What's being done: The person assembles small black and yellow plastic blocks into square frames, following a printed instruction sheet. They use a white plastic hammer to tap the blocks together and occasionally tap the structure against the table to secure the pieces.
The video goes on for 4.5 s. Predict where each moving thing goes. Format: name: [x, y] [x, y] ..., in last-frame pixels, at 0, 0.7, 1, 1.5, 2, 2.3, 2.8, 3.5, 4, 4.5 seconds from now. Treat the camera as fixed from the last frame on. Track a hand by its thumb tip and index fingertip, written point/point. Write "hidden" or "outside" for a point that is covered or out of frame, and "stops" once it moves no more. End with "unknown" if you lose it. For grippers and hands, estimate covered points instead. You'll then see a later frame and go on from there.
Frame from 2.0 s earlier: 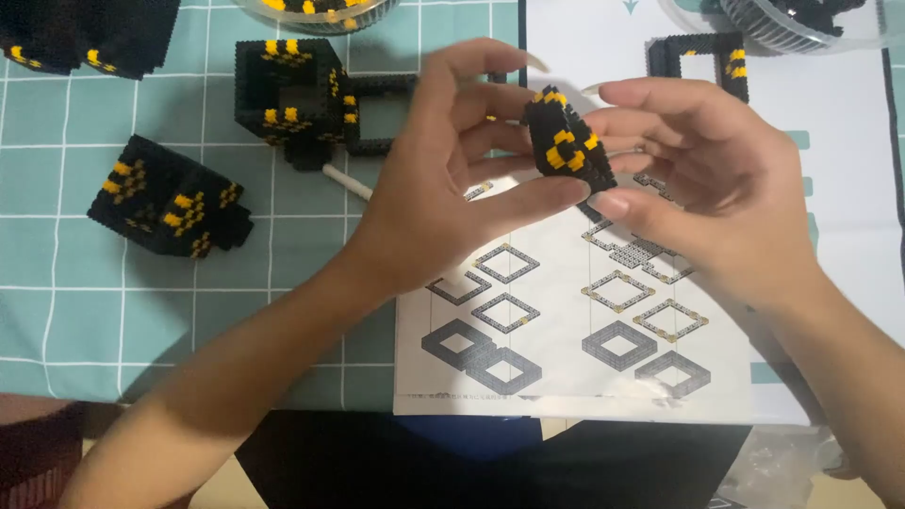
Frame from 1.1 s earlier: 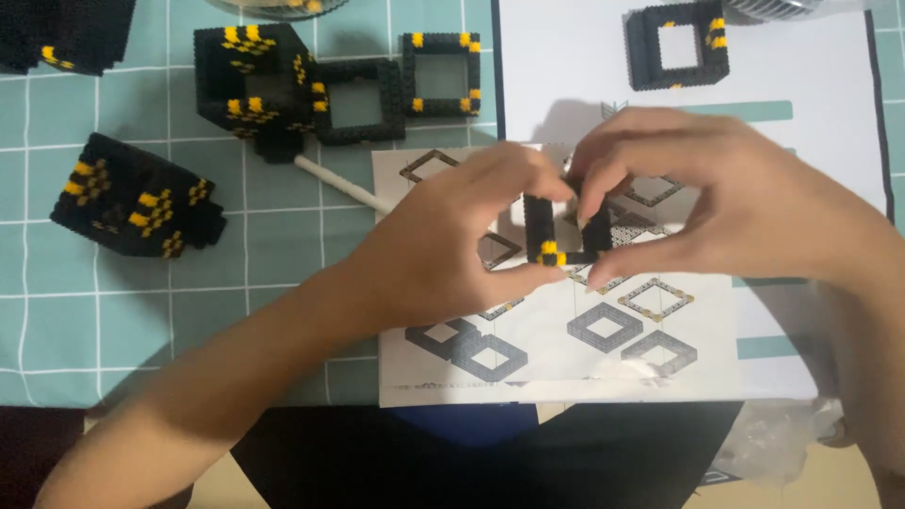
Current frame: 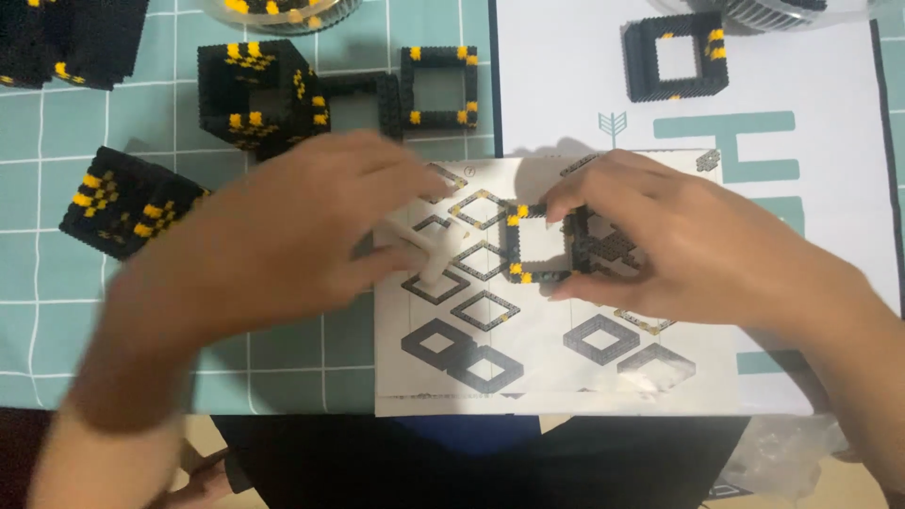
white plastic hammer: [421, 246] [452, 269] [472, 276] [485, 283] [485, 287] [474, 271] [473, 257] [469, 209] [486, 214] [477, 199]
left hand: [421, 259]/[457, 194] [399, 316]/[425, 265] [403, 314]/[438, 268] [433, 317]/[459, 273] [431, 317]/[459, 275] [416, 305]/[437, 260] [422, 287]/[448, 248] [430, 264]/[432, 205] [440, 255]/[464, 206] [395, 233]/[443, 190]
right hand: [559, 302]/[555, 222] [544, 289]/[534, 211] [545, 290]/[536, 209] [547, 294]/[538, 210] [547, 292]/[543, 211] [546, 289]/[541, 207] [546, 293]/[539, 208] [547, 293]/[541, 210] [543, 291]/[544, 205] [549, 292]/[550, 199]

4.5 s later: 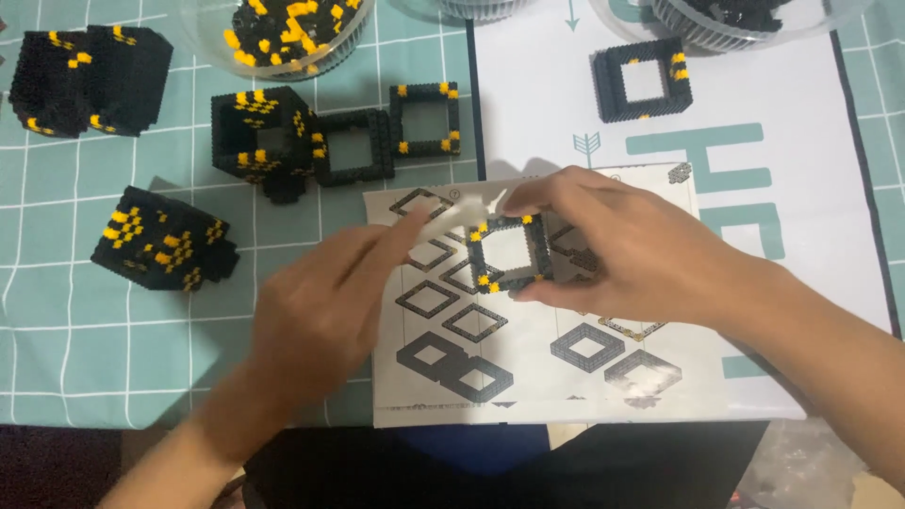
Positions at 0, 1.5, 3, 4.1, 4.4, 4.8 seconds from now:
black and yellow square block frame: [509, 253] [515, 242] [528, 250] [534, 246] [527, 247] [525, 247]
white plastic hammer: [452, 218] [460, 226] [473, 241] [467, 222] [475, 221] [469, 214]
left hand: [378, 252]/[417, 212] [407, 251]/[436, 218] [416, 257]/[447, 231] [413, 239]/[433, 212] [416, 243]/[447, 214] [411, 238]/[431, 207]
right hand: [526, 301]/[521, 215] [529, 298]/[506, 172] [511, 333]/[514, 179] [514, 314]/[518, 153] [518, 318]/[518, 170] [516, 315]/[507, 157]

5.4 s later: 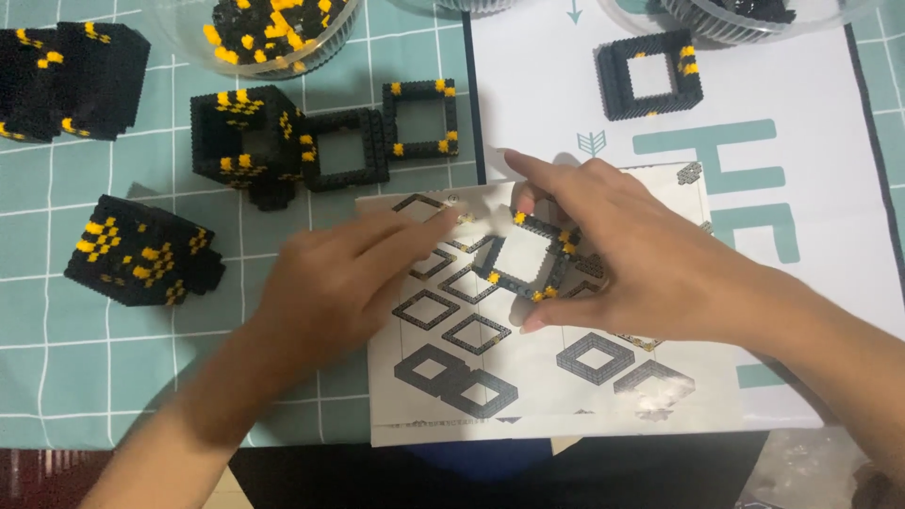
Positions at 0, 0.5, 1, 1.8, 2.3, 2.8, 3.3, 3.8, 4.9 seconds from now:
black and yellow square block frame: [526, 257] [512, 265] [515, 266] [518, 268] [518, 273] [515, 296] [513, 301] [509, 307] [537, 295]
white plastic hammer: [477, 219] [470, 234] [471, 229] [465, 247] [473, 253] [486, 237] [503, 258] [499, 255] [456, 186]
left hand: [419, 258]/[446, 222] [405, 255]/[436, 231] [413, 259]/[433, 232] [401, 270]/[439, 241] [421, 277]/[454, 247] [421, 263]/[447, 233] [439, 267]/[466, 250] [429, 264]/[468, 247] [402, 230]/[421, 192]
right hand: [524, 329]/[503, 159] [554, 308]/[509, 130] [556, 307]/[510, 138] [559, 305]/[510, 143] [571, 300]/[502, 142] [582, 296]/[502, 148] [551, 356]/[497, 148] [547, 355]/[497, 147] [583, 335]/[502, 183]

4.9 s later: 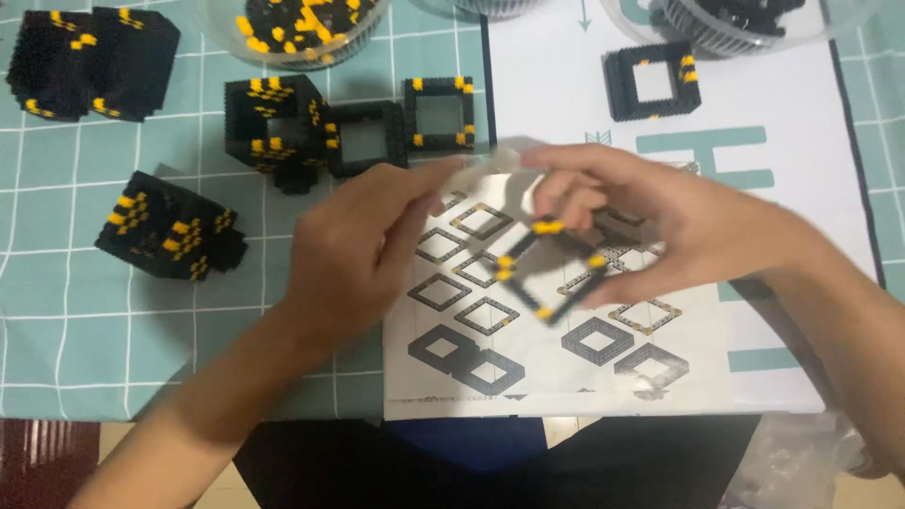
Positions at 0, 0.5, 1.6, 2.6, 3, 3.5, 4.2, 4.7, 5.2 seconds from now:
black and yellow square block frame: [552, 271] [634, 72] [521, 113] [524, 128] [524, 128] [524, 128] [524, 128] [524, 128] [531, 124]
white plastic hammer: [484, 165] [525, 266] [513, 272] [513, 272] [508, 273] [412, 284] [401, 293] stops
thick black block frame with few yellow marks: [652, 82] [652, 82] [652, 82] [648, 82] [634, 81] [626, 72] [516, 157] [469, 122] [444, 96]
black and yellow square block frame: [438, 113] [438, 113] [448, 114] [413, 138] stops
left hand: [432, 204]/[452, 169] [493, 274]/[513, 245] [457, 155]/[456, 48] [490, 215]/[497, 205] [475, 283]/[508, 246] [384, 287]/[383, 260] [504, 218]/[506, 98] [468, 163]/[472, 77] [451, 145]/[420, 54]
right hand: [593, 310]/[525, 165] [688, 107]/[607, 91] [534, 154]/[555, 52] [663, 119]/[639, 49] [636, 112]/[630, 43] [636, 100]/[619, 43] [534, 202]/[523, 137] [531, 201]/[574, 68] [535, 167]/[548, 55]

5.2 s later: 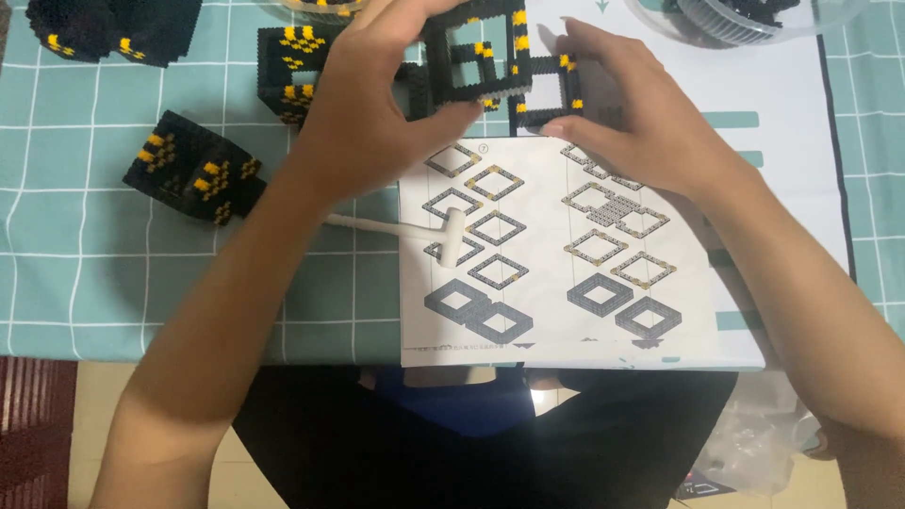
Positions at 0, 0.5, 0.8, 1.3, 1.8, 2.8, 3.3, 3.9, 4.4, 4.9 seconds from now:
black and yellow square block frame: [549, 91] [559, 78] [544, 114] [537, 111] [540, 109] [567, 93] [614, 47] [575, 82] [576, 91] [568, 92]
thick black block frame with few yellow marks: [478, 51] [506, 59] [530, 102] [527, 109] [530, 104] [549, 82] [521, 78] [523, 107] [518, 103] [529, 100]
left hand: [481, 98]/[463, 5] [507, 121]/outside [527, 149]/[537, 39] [516, 163]/[538, 54] [528, 162]/[543, 47] [555, 149]/[544, 18] [526, 134]/[508, 27] [542, 145]/[527, 30] [547, 163]/[523, 50] [546, 147]/[521, 25]
right hand: [551, 130]/[569, 24] [566, 118]/[596, 10] [546, 174]/[572, 49] [552, 173]/[576, 51] [569, 136]/[583, 48] [612, 89]/[554, 68] [645, 55]/outside [588, 129]/[598, 26] [574, 149]/[561, 72] [576, 147]/[577, 57]

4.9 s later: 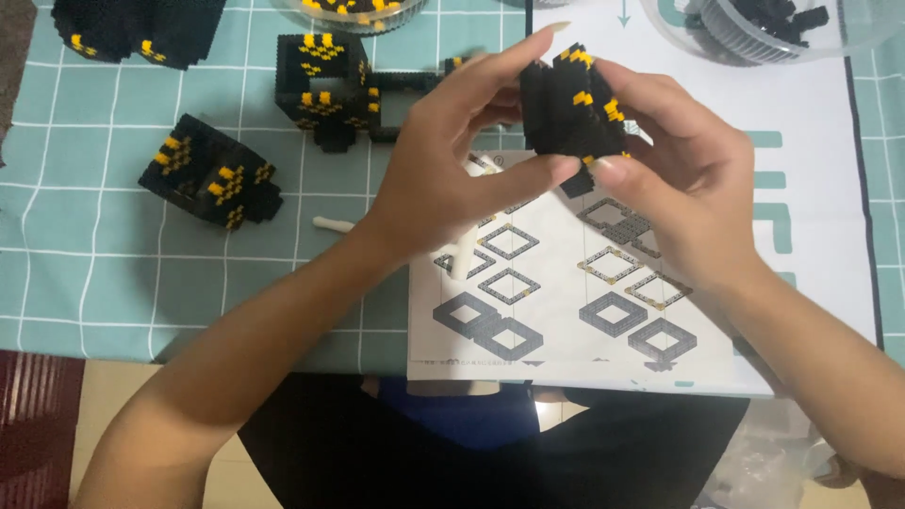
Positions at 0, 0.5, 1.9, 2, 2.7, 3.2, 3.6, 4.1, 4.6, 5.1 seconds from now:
black and yellow square block frame: [591, 107] [586, 110] [589, 75] [596, 71] [592, 71] [593, 70] [591, 72] [595, 73] [593, 72] [612, 70]
white plastic hammer: [450, 250] [450, 250] [450, 250] [450, 250] [443, 245] [442, 217] [592, 159] [649, 73] [641, 74] [657, 46]
thick black block frame with few yellow marks: [552, 116] [549, 115] [577, 107] [582, 97] [582, 93] [583, 92] [581, 95] [586, 92] [584, 94] [603, 92]
left hand: [567, 163]/[547, 39] [569, 165]/[555, 50] [555, 121]/[535, 23] [540, 92]/outside [415, 263]/[426, 197] [391, 229]/[422, 181] [493, 209]/[574, 136] [575, 127]/[586, 105] [560, 129]/[580, 89] [566, 99]/[596, 51]
right hand: [598, 164]/[602, 72] [591, 166]/[592, 86] [604, 136]/[624, 51] [610, 123]/[628, 49] [605, 121]/[623, 45] [606, 126]/[632, 47] [614, 123]/[635, 36] [603, 129]/[634, 61] [602, 129]/[633, 61] [596, 130]/[640, 58]

